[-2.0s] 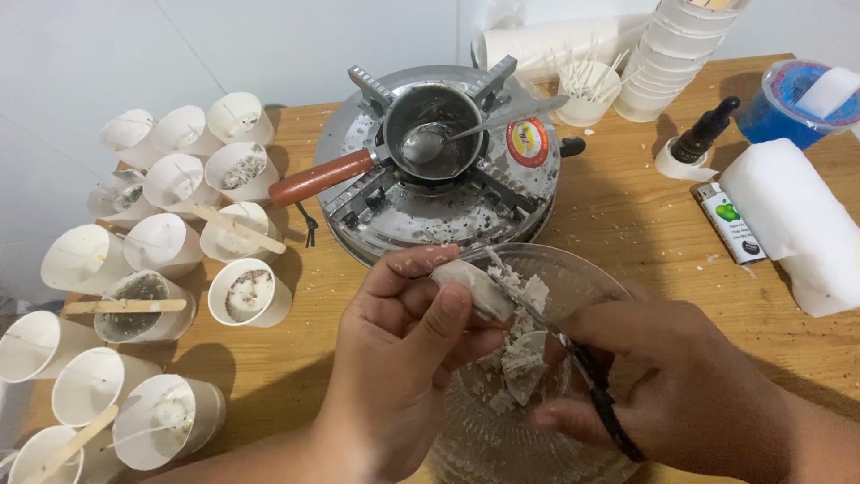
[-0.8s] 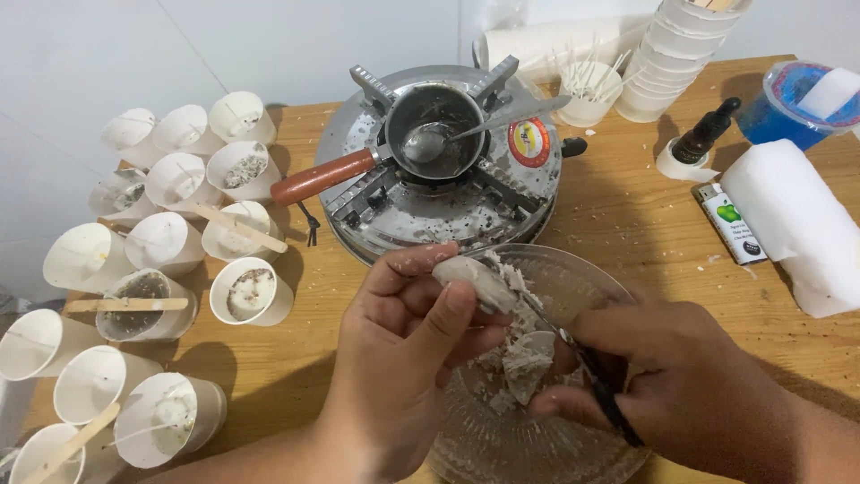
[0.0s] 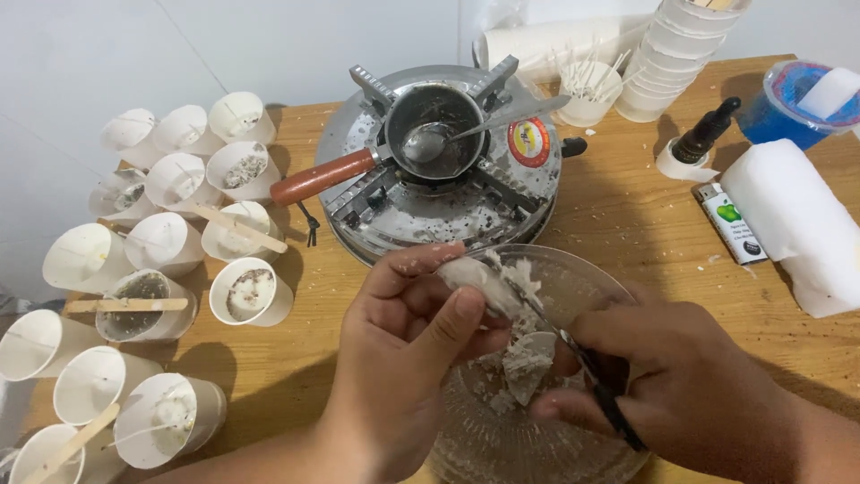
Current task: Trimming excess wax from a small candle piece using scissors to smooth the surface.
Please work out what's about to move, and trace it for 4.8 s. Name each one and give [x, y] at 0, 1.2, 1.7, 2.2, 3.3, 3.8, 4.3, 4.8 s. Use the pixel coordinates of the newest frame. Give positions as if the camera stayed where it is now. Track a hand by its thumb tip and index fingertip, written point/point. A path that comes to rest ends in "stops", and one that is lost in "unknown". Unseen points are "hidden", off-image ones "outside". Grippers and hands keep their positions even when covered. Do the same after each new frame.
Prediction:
left hand: [470, 297]/[454, 257] [484, 310]/[464, 250] [475, 300]/[462, 246] [483, 314]/[464, 244] stops
right hand: [542, 413]/[610, 388] [540, 430]/[608, 393] [540, 416]/[593, 393] [540, 429]/[600, 390] [539, 412]/[591, 388] [538, 417]/[595, 387] [538, 421]/[589, 387] [537, 422]/[585, 389]

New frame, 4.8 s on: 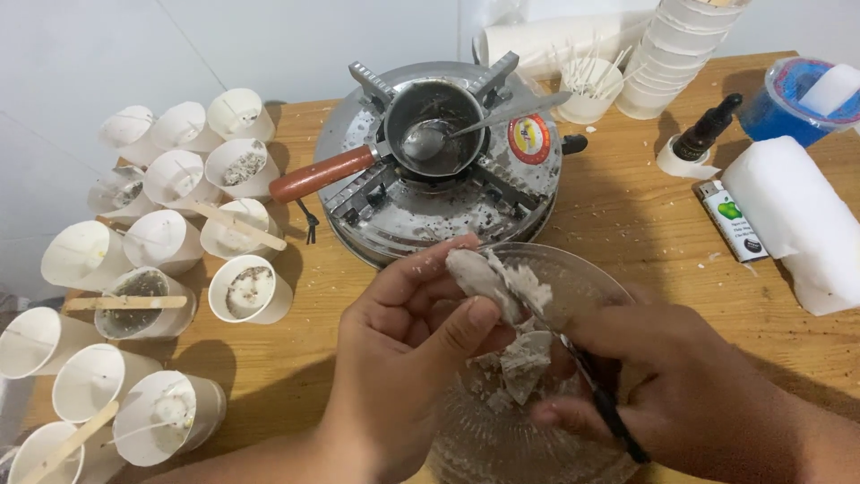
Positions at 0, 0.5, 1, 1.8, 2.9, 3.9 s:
left hand: [483, 310]/[468, 244] [487, 315]/[470, 248] [489, 318]/[475, 247] [488, 318]/[473, 246] [489, 317]/[472, 248] [494, 324]/[478, 253]
right hand: [537, 420]/[585, 387] [543, 435]/[567, 384] [540, 440]/[563, 383] [547, 447]/[571, 395] [539, 419]/[594, 396] [549, 437]/[576, 391]

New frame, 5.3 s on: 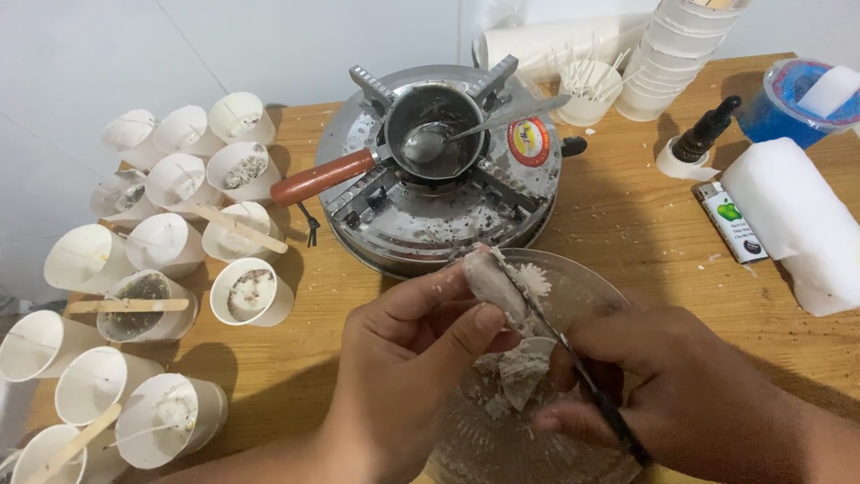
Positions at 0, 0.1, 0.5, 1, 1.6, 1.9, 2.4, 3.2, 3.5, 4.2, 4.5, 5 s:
small white wax candle piece: [496, 286] [498, 287] [501, 290] [483, 300] [471, 312] [477, 288] [466, 284] [461, 284] [464, 295] [468, 309] stops
black-handled scissors: [575, 363] [578, 372] [571, 353] [578, 344] [574, 347] [575, 345] [567, 348] [574, 346] [572, 348] [577, 350] stops
left hand: [491, 314]/[496, 280] [494, 315]/[500, 277] [487, 312]/[501, 256] [458, 304]/[502, 257] [439, 292]/[487, 247] [451, 295]/[473, 234] [462, 311]/[443, 274] [461, 313]/[423, 262] [474, 328]/[425, 281] [491, 348]/[423, 319] stops
right hand: [540, 426]/[580, 401] [542, 441]/[566, 397] [539, 418]/[556, 383] [542, 389]/[533, 329] [534, 399]/[566, 371] [540, 390]/[546, 355] [539, 400]/[543, 347] [542, 388]/[578, 378] [534, 401]/[562, 367] [535, 398]/[582, 375] [535, 410]/[569, 374] [537, 407]/[594, 384]

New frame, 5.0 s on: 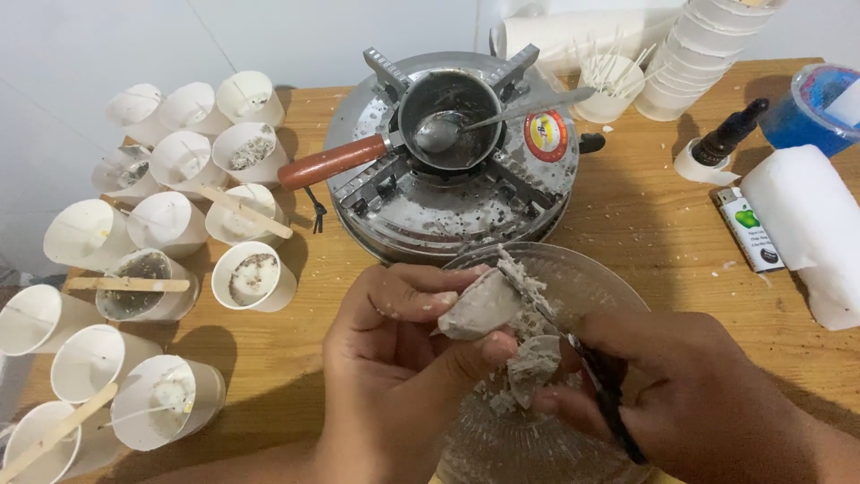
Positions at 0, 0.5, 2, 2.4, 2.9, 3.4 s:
small white wax candle piece: [480, 304] [474, 298] [473, 283] [472, 281] [475, 282] [484, 287]
left hand: [500, 349]/[431, 321] [493, 341]/[424, 307] [464, 303]/[454, 271] [465, 302]/[452, 277] [466, 301]/[459, 268] [473, 312]/[464, 270]
right hand: [541, 408]/[601, 389] [541, 415]/[584, 387] [544, 416]/[613, 396] [545, 419]/[620, 399] [545, 416]/[621, 395] [545, 420]/[597, 399]

